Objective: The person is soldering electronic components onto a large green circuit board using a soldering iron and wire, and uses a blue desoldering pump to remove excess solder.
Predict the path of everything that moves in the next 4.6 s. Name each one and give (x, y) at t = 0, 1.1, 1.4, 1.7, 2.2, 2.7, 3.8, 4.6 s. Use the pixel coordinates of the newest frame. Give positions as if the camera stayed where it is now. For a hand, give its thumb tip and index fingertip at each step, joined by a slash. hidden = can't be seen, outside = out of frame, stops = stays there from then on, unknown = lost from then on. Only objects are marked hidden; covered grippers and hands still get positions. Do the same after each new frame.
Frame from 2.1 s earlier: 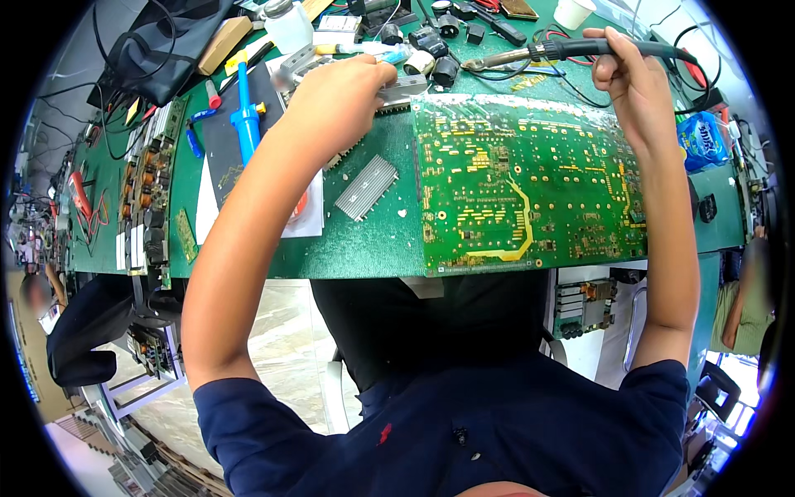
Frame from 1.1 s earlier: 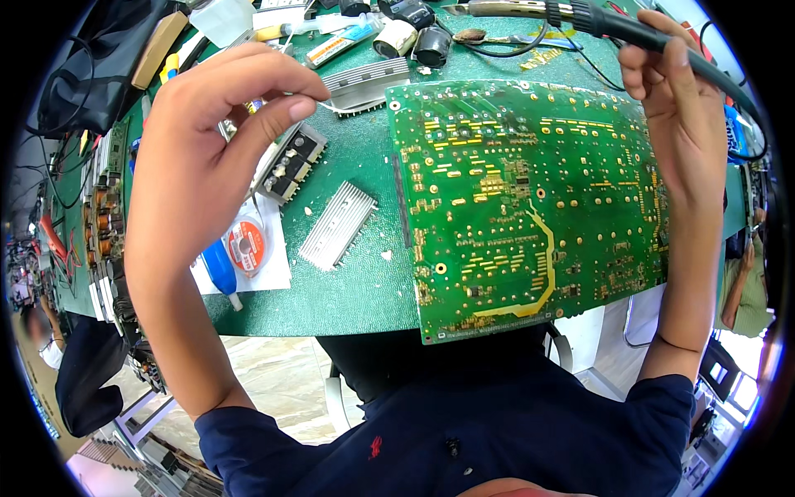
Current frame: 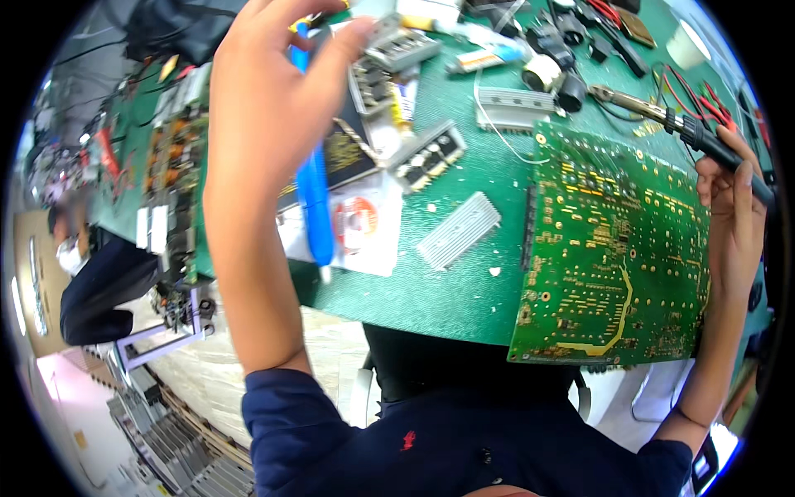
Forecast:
black-handled soldering iron: (689, 129) (676, 103) (671, 126) (664, 134) (674, 131) (689, 159) (733, 140) (688, 133)
blue desoldering pump: (307, 147) (248, 140) (277, 97) (304, 106) (288, 102) stops
thin silver solder wire: (491, 125) (491, 125) (491, 125) (491, 125) (496, 134) (504, 142) (517, 133) (520, 145)
left hand: (361, 26)/(336, 13) (195, 75)/(261, 87) (303, 79)/(269, 59) (341, 91)/(332, 51) (479, 140)/(500, 126) (477, 130)/(495, 123) (498, 132)/(511, 124) (504, 140)/(506, 128)
right hand: (741, 159)/(713, 120) (721, 126)/(696, 91) (724, 126)/(695, 111) (725, 128)/(688, 122) (716, 159)/(695, 125) (735, 146)/(692, 136) unknown

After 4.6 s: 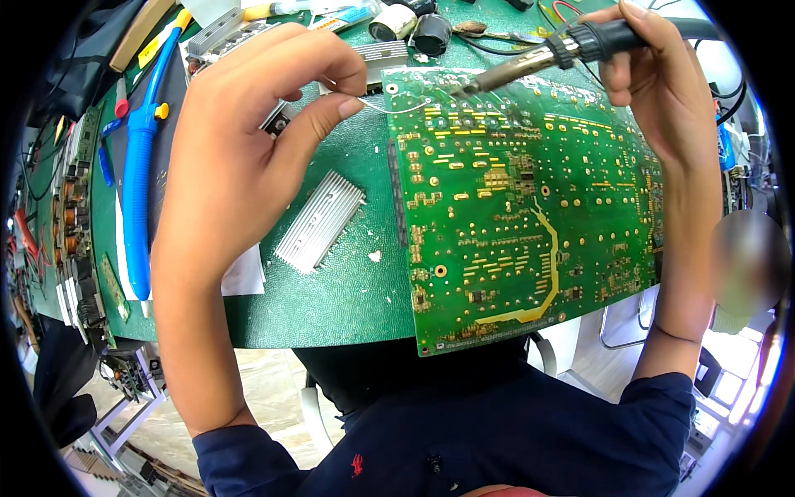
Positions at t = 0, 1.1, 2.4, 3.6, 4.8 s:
black-handled soldering iron: (589, 41) (559, 51) (555, 56) (542, 65) (564, 45)
thin silver solder wire: (358, 99) (369, 107) hidden (302, 101) (338, 96)
left hand: (342, 101)/(338, 86) (378, 116)/(373, 103) unknown
right hand: (631, 5)/(588, 23) outside/(565, 29) (597, 21)/(561, 35) (578, 29)/(547, 48) (603, 17)/(579, 29)

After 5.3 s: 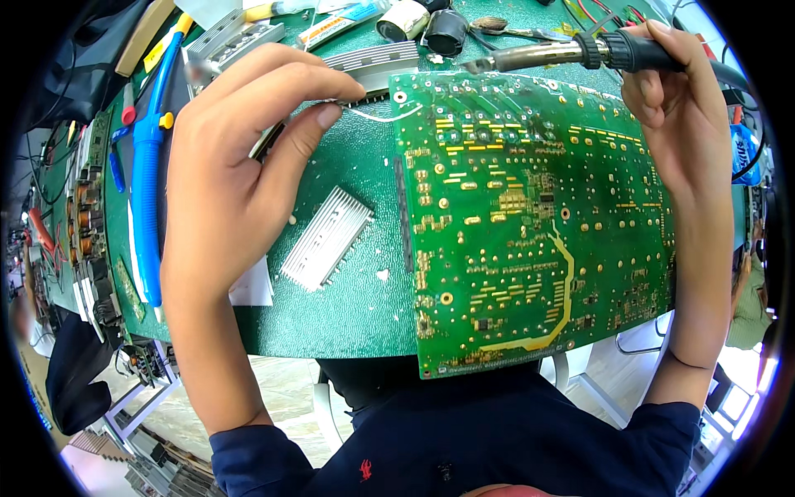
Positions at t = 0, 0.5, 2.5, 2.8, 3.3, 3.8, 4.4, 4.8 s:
black-handled soldering iron: (619, 51) (596, 80) (589, 82) (589, 84) (594, 106) (565, 81) (545, 68) (547, 65)
blue desoldering pump: (148, 145) (148, 145) (148, 145) (148, 145) (148, 145) (148, 145) (131, 135) (29, 237)
thin silver solder wire: (345, 107) (374, 125) (366, 121) (363, 120) (345, 113) (349, 88) stops
left hand: (324, 111)/(342, 93) (351, 128)/(354, 116) (361, 127)/(359, 114) (382, 131)/(376, 113) (341, 120)/(335, 102) (145, 128)/(122, 110) (138, 106)/(130, 121) unknown
right hand: (665, 35)/(625, 31) (642, 39)/(603, 57) (639, 40)/(600, 58) (638, 40)/(600, 60) (642, 62)/(608, 79) (607, 33)/(581, 59) (580, 17)/(565, 46) (575, 24)/(574, 54)

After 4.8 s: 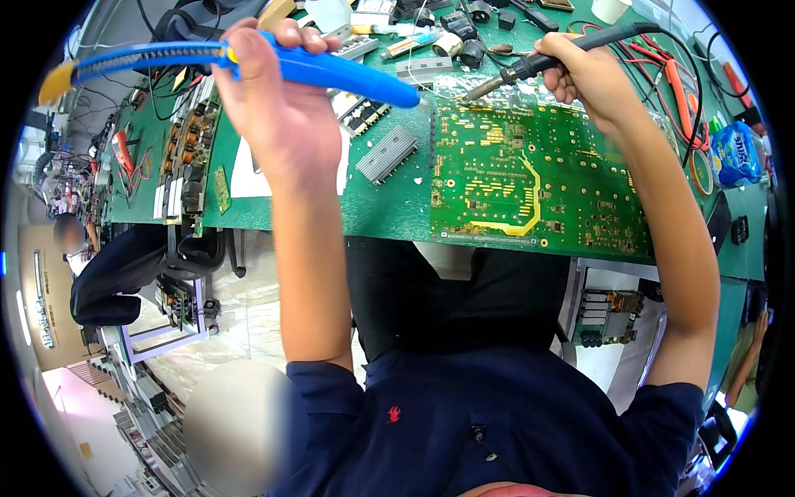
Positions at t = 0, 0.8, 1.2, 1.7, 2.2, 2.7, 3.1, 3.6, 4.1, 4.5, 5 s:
black-handled soldering iron: (524, 68) (522, 70) (523, 71) (631, 30) (632, 36) (589, 50) (574, 83) (567, 34) (587, 10) (514, 38) (485, 24)
blue desoldering pump: (276, 62) (323, 84) (342, 102) (335, 128) (206, 183) (182, 228) (200, 220) (164, 240) (330, 135) (420, 120) (426, 146)
left hand: (218, 52)/(257, 20) (251, 118)/(299, 48) (277, 159)/(312, 74) (290, 190)/(312, 97) (157, 264)/(173, 161) (154, 301)/(152, 220) (183, 282)/(178, 203) (136, 298)/(138, 222) (367, 141)/(337, 112) (484, 119)/(479, 89) (474, 135)/(476, 104)
right hand: (537, 40)/(543, 60) (538, 43)/(542, 63) (541, 49)/(537, 74) outside/(619, 19) (630, 14)/(627, 25) (629, 34)/(590, 32) (592, 42)/(579, 64) (615, 25)/(576, 17) outside (639, 18)/(515, 30) (600, 30)/(505, 32)

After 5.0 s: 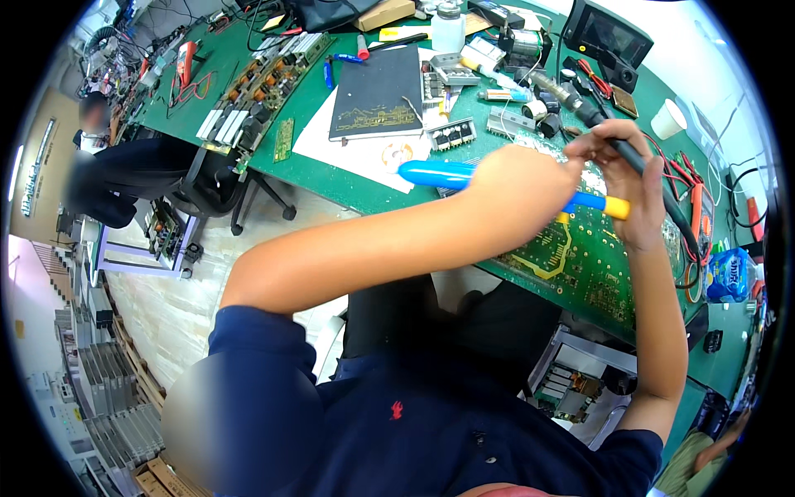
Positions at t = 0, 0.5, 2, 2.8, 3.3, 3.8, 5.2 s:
black-handled soldering iron: (589, 116) (629, 105) (605, 169) (610, 179) (611, 175) (614, 176) (610, 182)
blue desoldering pump: (503, 183) (335, 78) (383, 73) stops
thin silver solder wire: (504, 127) (504, 127) (511, 142) (510, 142) (509, 140) (513, 143) (516, 147)
left hand: (539, 189)/(549, 167) (357, 81)/(337, 69) (494, 131)/(510, 130) (508, 141)/(521, 138) (506, 138)/(519, 136) stops
right hand: (661, 153)/(597, 126) (667, 115)/(627, 92) (625, 148)/(615, 161) (630, 157)/(623, 167) (634, 153)/(619, 164) (634, 154)/(617, 161) (631, 160)/(622, 173)

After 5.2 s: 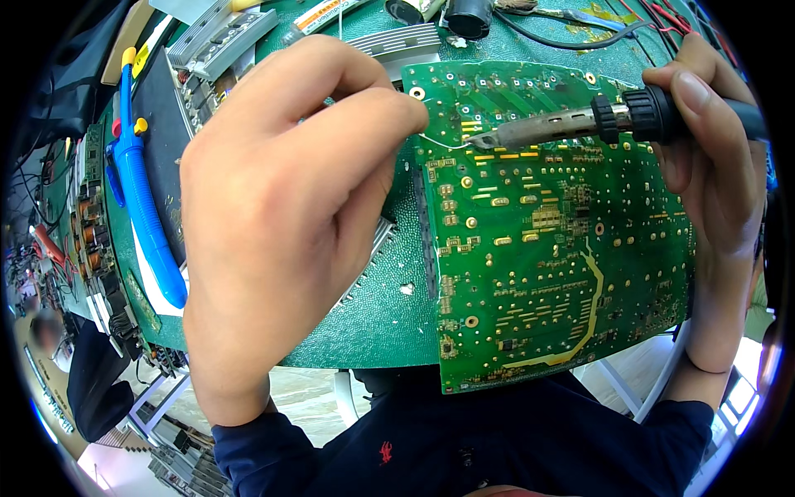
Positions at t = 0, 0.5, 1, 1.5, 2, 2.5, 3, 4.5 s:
black-handled soldering iron: (645, 114) (632, 116) (610, 80) (604, 82) (599, 83) (583, 75) (599, 57) hidden
blue desoldering pump: (132, 162) (132, 162) (149, 155) hidden hidden outside outside (388, 305)
thin silver solder wire: (416, 132) (399, 125) (358, 91) stops
left hand: (368, 129)/(402, 111) (352, 131)/(398, 105) (161, 124)/(125, 144) unknown
right hand: (692, 78)/(657, 85) (666, 83)/(646, 103) (626, 44)/(633, 83) (616, 46)/(622, 85) (615, 46)/(623, 86) (604, 39)/(608, 76) (628, 19)/(615, 43) unknown

